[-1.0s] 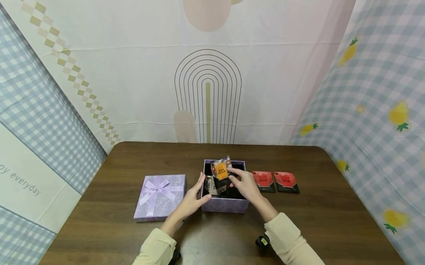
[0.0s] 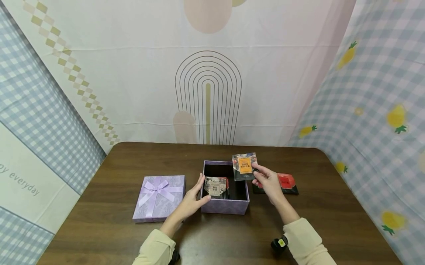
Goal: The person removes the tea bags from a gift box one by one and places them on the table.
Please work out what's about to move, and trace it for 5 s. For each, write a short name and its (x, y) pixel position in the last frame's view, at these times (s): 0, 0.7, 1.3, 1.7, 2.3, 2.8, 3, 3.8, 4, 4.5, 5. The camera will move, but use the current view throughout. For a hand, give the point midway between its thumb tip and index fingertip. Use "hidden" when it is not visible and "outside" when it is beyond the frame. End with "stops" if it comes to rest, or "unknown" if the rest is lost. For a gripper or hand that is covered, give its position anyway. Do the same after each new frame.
orange-label floral tea bag: (245, 166) (260, 167) (268, 170) (277, 171) (291, 174) (297, 177) (301, 178) (310, 184) stops
right hand: (254, 168) (270, 169) (278, 173) (286, 174) (300, 176) (306, 178) (309, 179) (321, 184) (321, 185) (320, 184) (308, 174)

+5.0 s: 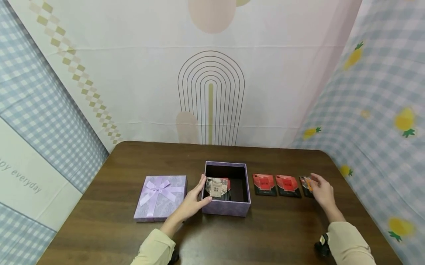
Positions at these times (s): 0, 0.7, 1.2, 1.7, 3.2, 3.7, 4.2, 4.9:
right hand: (312, 177) (291, 171) (282, 171) (272, 169) (234, 172) (226, 178) (223, 185) (221, 186)

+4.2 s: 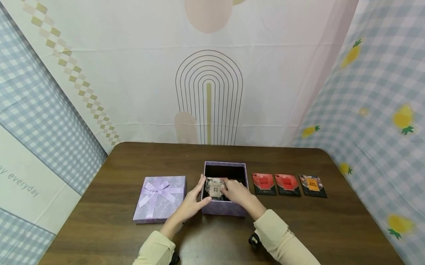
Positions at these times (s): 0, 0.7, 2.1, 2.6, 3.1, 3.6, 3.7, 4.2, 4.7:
beige-label floral tea bag: (215, 188) (215, 189) (218, 178) (229, 177) (239, 180) (254, 182) (257, 183) (264, 188) (268, 200)
right hand: (222, 185) (220, 186) (224, 182) (235, 180) (248, 184) (263, 186) (265, 188) (273, 192) (278, 201)

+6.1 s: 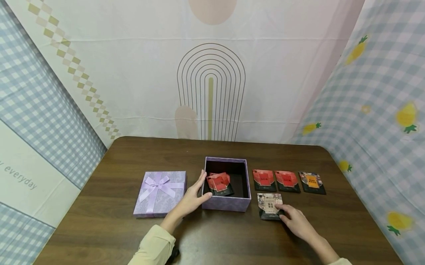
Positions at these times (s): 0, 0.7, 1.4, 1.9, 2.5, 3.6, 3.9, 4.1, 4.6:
right hand: (278, 211) (279, 212) (271, 196) (256, 186) (243, 179) (222, 183) (225, 186) (226, 187) (222, 186)

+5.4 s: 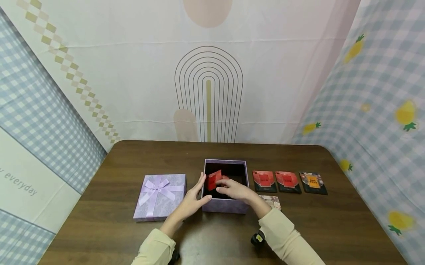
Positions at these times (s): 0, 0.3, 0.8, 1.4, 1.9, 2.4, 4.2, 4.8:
red and black tea bag: (214, 182) (214, 181) (217, 181) (217, 177) (219, 173) (234, 173) (271, 189) (283, 195)
right hand: (217, 186) (215, 188) (219, 182) (224, 180) (229, 175) (245, 175) (284, 192) (293, 199)

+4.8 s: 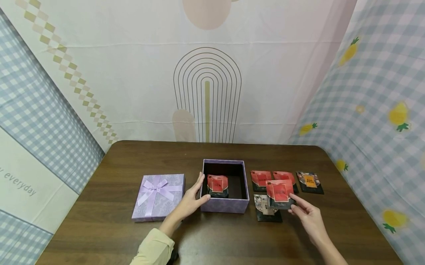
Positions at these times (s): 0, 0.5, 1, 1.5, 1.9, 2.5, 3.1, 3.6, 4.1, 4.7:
red and black tea bag: (280, 194) (293, 201) (296, 207) stops
right hand: (290, 198) (302, 203) (307, 211) (306, 213) (305, 209) (285, 192) (264, 176) (243, 171) (227, 172) (220, 178)

